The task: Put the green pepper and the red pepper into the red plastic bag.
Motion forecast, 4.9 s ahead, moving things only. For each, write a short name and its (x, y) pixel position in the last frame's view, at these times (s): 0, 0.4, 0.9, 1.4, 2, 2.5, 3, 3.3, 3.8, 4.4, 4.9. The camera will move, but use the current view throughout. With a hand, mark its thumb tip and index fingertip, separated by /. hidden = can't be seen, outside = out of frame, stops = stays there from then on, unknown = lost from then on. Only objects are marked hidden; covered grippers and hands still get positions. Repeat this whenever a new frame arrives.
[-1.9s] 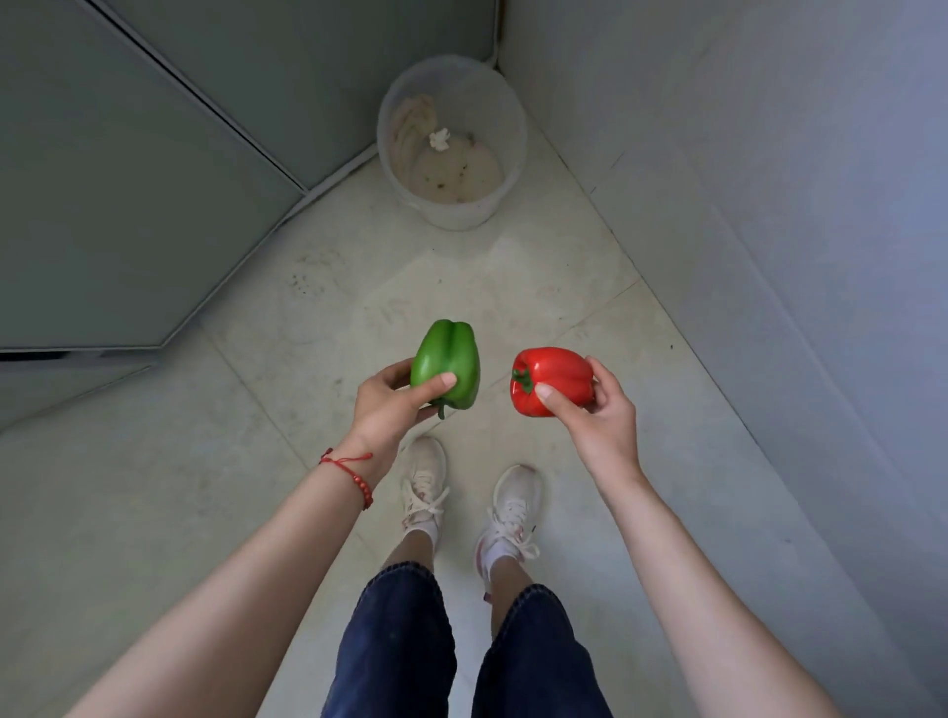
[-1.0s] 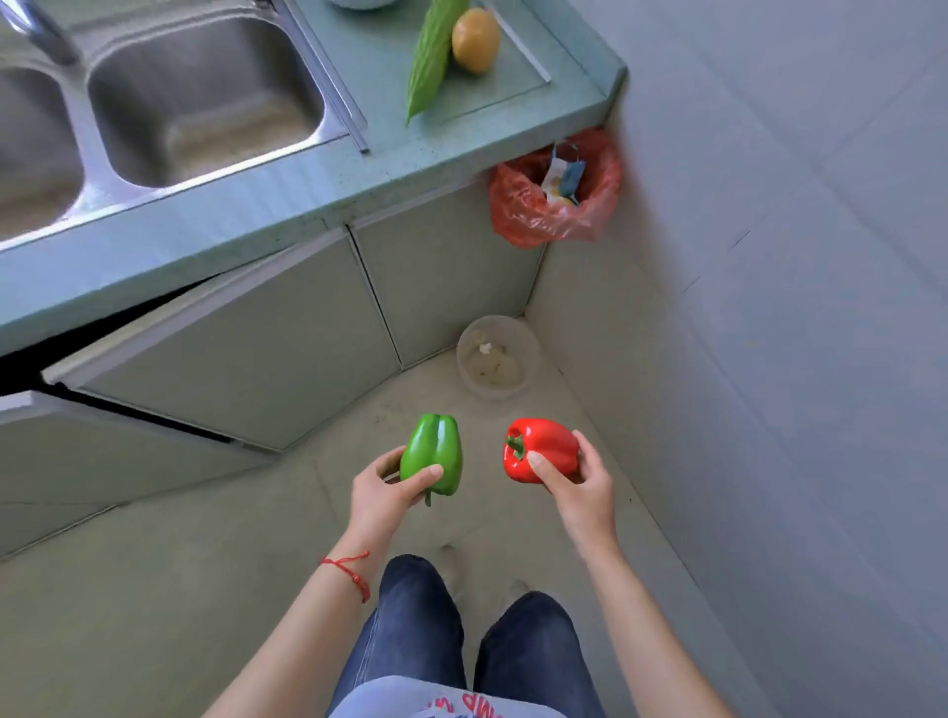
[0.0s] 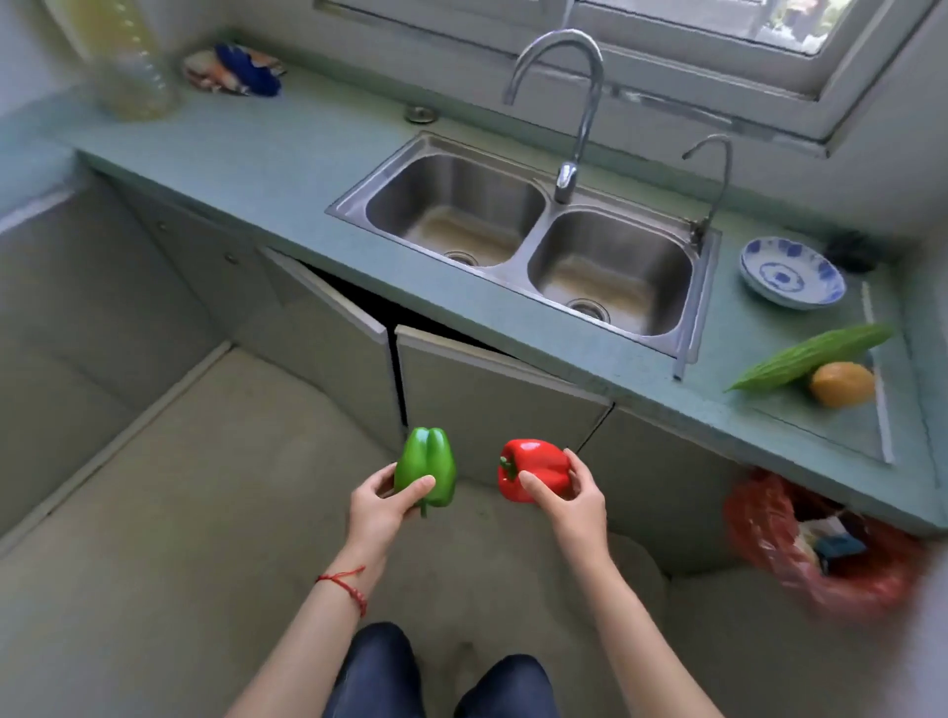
green bell pepper: (425, 466) (250, 564) outside outside outside outside hidden hidden hidden hidden hidden
red bell pepper: (535, 471) (358, 495) outside outside outside outside outside hidden hidden hidden hidden
left hand: (431, 479)/(415, 463) (254, 581)/(235, 573) outside outside outside unknown
right hand: (518, 477)/(557, 447) (345, 512)/(371, 457) outside/(11, 691) outside outside outside unknown

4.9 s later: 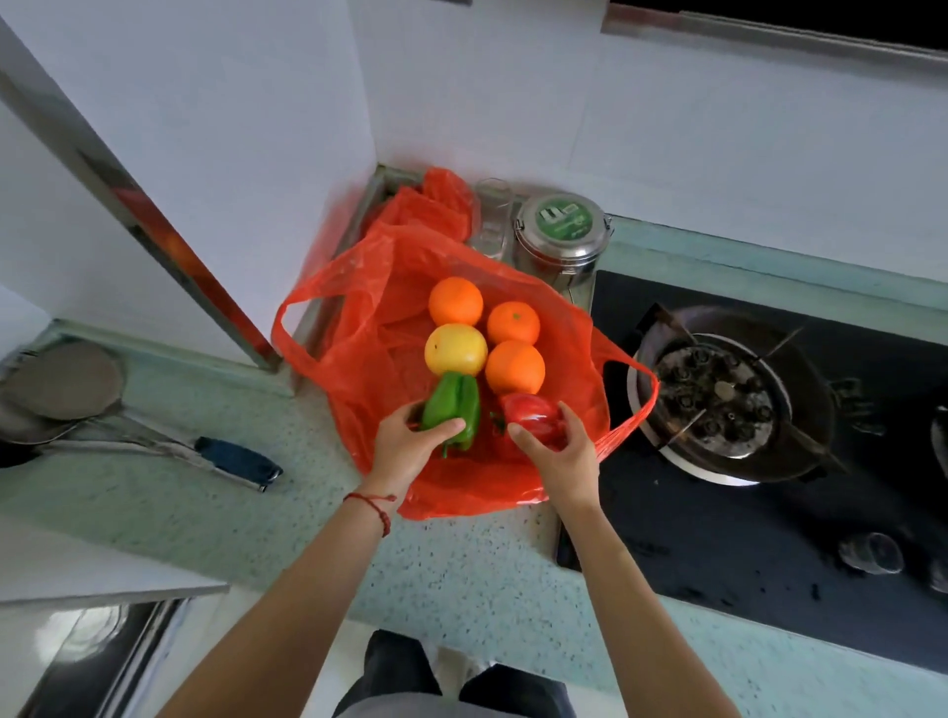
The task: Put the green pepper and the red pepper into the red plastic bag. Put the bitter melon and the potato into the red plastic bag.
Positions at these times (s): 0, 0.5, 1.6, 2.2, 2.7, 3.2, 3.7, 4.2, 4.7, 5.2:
red bell pepper: (530, 419) (524, 423) (520, 440) (520, 440) hidden hidden hidden hidden hidden hidden
left hand: (472, 420)/(445, 407) (472, 415)/(455, 405) (517, 480)/(514, 421) outside outside unknown
right hand: (512, 422)/(560, 395) (501, 423)/(556, 397) (591, 534)/(651, 514) outside outside unknown

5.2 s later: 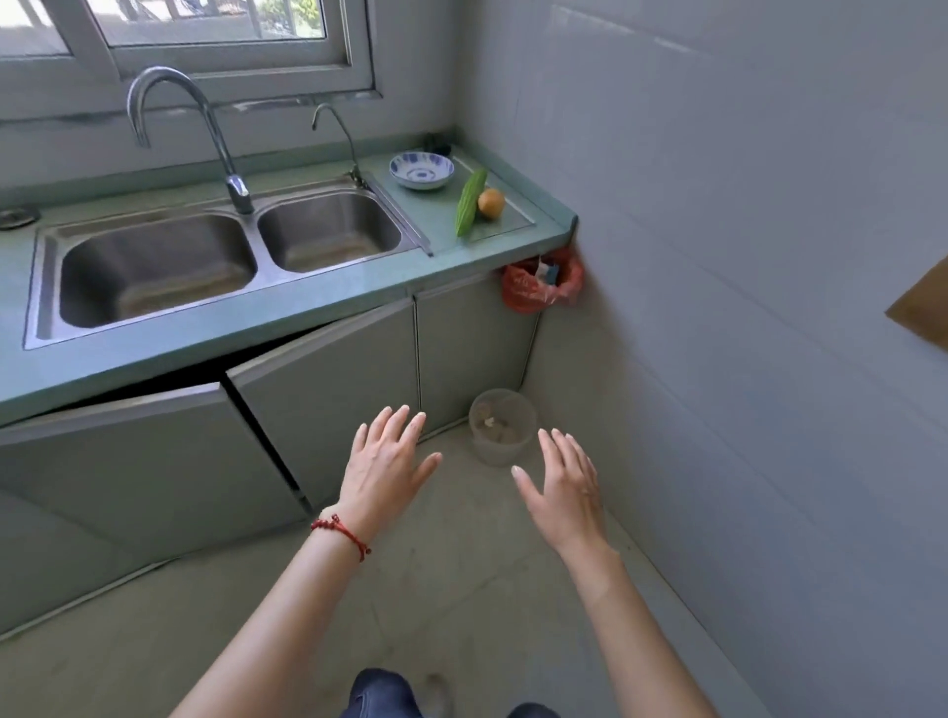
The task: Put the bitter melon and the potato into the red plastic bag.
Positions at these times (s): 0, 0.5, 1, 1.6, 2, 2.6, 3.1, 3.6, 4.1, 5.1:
long green bitter melon: (470, 201) (470, 201) (470, 201) (470, 201) (469, 201) (467, 200) (458, 197) (426, 221) (371, 304) (484, 665)
yellow potato: (490, 204) (490, 204) (490, 204) (490, 204) (490, 201) (492, 202) (498, 195) (463, 208) (393, 266) (355, 599)
left hand: (439, 447)/(420, 405) (462, 308)/(446, 281) (469, 228)/(453, 211) (465, 195)/(452, 191) (474, 194)/(457, 196) (469, 196)/(466, 199) (460, 194)/(454, 197) (432, 223)/(420, 223) (380, 305)/(368, 304) (484, 655)/(474, 667)
right hand: (516, 465)/(544, 430) (516, 318)/(534, 297) (514, 234)/(527, 219) (492, 190)/(508, 188) (488, 188)/(506, 197) (486, 190)/(501, 196) (492, 184)/(503, 192) (461, 198)/(461, 199) (396, 256)/(381, 252) (374, 578)/(337, 603)

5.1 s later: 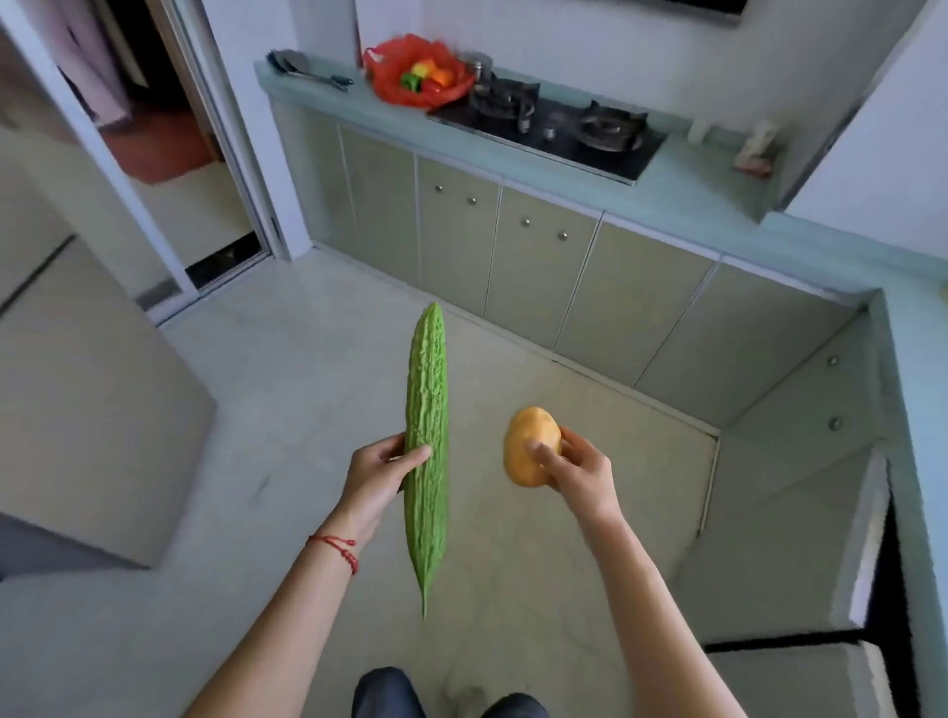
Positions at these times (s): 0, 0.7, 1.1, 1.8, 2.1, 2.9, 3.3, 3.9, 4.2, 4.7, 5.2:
long green bitter melon: (427, 447) (384, 353) (350, 257) (377, 167) (373, 138) (366, 75) (381, 64) (394, 68) stops
yellow potato: (532, 446) (468, 354) (417, 260) (426, 157) (416, 128) (401, 80) (415, 65) (428, 62) (429, 63) (424, 61) (419, 62)
left hand: (430, 448)/(434, 435) (386, 355)/(390, 347) (352, 261)/(357, 257) (378, 169)/(377, 170) (373, 141)/(373, 141) (366, 79)/(369, 80) (382, 66)/(383, 70) (395, 70)/(396, 74) (399, 72)/(400, 76) (400, 73)/(401, 78) (393, 66)/(392, 72)
right hand: (529, 445)/(539, 427) (466, 349)/(473, 341) (415, 258)/(421, 249) (425, 151)/(429, 151) (416, 127)/(419, 121) (399, 72)/(407, 79) (413, 57)/(420, 65) (425, 54)/(437, 61) (426, 56)/(439, 62) (419, 55)/(437, 58) (412, 57)/(432, 58)

